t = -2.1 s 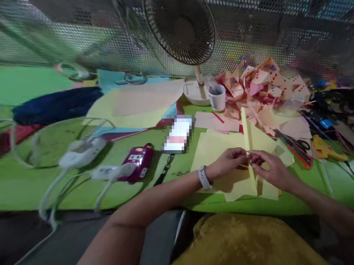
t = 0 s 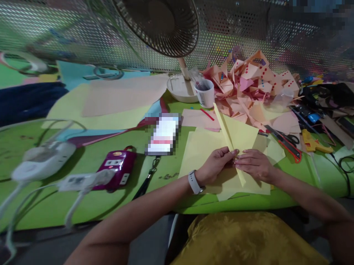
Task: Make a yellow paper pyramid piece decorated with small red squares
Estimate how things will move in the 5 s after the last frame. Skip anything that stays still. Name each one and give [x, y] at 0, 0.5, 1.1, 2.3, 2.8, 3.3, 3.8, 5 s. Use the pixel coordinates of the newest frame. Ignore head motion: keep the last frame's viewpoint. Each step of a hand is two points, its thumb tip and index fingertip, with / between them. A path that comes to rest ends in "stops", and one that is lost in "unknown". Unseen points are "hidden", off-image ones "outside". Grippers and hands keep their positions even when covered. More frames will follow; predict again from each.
folded yellow paper: [237, 145] [234, 139] [233, 141] [237, 157] [244, 151] [248, 161] [250, 165] [250, 159]
left hand: [240, 151]/[235, 157] [241, 152]/[235, 156] [237, 148]/[236, 152] [240, 153]/[239, 154] [237, 160]/[246, 156] [247, 168]/[246, 167] [248, 167]/[241, 176] [247, 168]/[244, 173]
right hand: [241, 168]/[234, 169] [238, 162]/[235, 160] [236, 161]/[234, 156] [243, 171]/[235, 169] [241, 159]/[243, 146] [245, 151]/[248, 141] [244, 150]/[250, 157] [251, 148]/[251, 158]

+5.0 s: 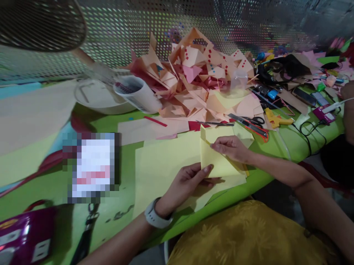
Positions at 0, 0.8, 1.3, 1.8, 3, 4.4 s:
folded yellow paper: [216, 157] [216, 157] [216, 157] [191, 142] [189, 142] [184, 153]
left hand: [214, 167]/[217, 171] [210, 164]/[214, 174] [210, 164]/[213, 176] [192, 153]/[197, 161] [191, 154]/[200, 156] [205, 160]/[203, 162]
right hand: [209, 147]/[218, 154] [208, 150]/[213, 154] [209, 146]/[213, 152] [203, 156]/[202, 151] [196, 157]/[205, 157] [201, 154]/[210, 158]

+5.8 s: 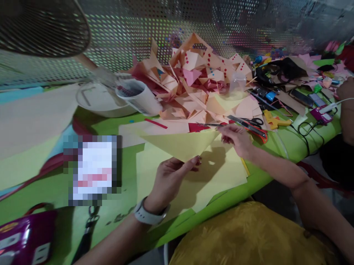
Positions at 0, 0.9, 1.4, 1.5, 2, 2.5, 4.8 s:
folded yellow paper: [184, 144] [185, 161] [199, 151] [199, 152] [200, 154] [198, 152] [179, 147]
black-handled scissors: [248, 121] [248, 121] [248, 121] [248, 121] [248, 121] [248, 121] [208, 142]
left hand: [198, 158]/[198, 161] [197, 165]/[198, 161] unknown
right hand: [219, 126]/[222, 131] [216, 159]/[215, 159] [214, 153]/[232, 153] [213, 155]/[231, 154] [214, 160]/[226, 159] [217, 159]/[222, 162] [205, 148]/[212, 135]

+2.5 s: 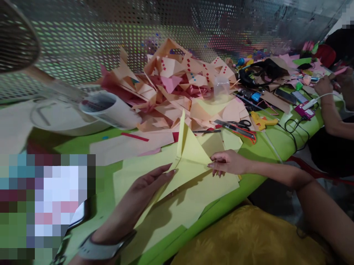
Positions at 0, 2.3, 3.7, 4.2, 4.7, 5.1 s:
folded yellow paper: [185, 163] [163, 160] [151, 155] stops
black-handled scissors: [236, 123] [194, 151] [195, 169] stops
left hand: [178, 170]/[177, 164] [178, 172]/[185, 173] [158, 163]/[154, 176] [157, 162]/[152, 179] unknown
right hand: [206, 167]/[212, 168] [192, 158]/[198, 142] [194, 184]/[208, 176] [193, 186]/[209, 175] [193, 182]/[211, 174] [196, 181]/[212, 173]

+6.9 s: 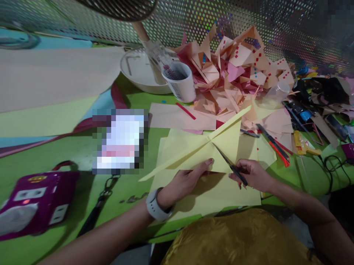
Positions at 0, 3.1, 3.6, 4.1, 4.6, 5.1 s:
folded yellow paper: [212, 149] hidden [211, 164] stops
black-handled scissors: [230, 164] [250, 113] [245, 120] stops
right hand: [225, 180]/[237, 176] [252, 119]/[253, 118] [237, 164]/[225, 163] [234, 162]/[231, 160] [224, 157]/[229, 160] [226, 158]/[231, 162]

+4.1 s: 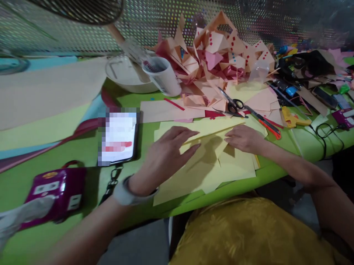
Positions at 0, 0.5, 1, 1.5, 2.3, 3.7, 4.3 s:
left hand: [198, 146]/[199, 139] [200, 142]/[203, 144] [197, 144]/[205, 142] [196, 149]/[206, 141] [203, 155]/[210, 145] [203, 154]/[211, 147] [201, 156]/[213, 146]
right hand: [227, 143]/[224, 143] [216, 139]/[222, 142] [219, 142]/[225, 144] [218, 139]/[224, 143] [219, 139]/[224, 142] [219, 139]/[223, 142] [214, 162]/[211, 145]

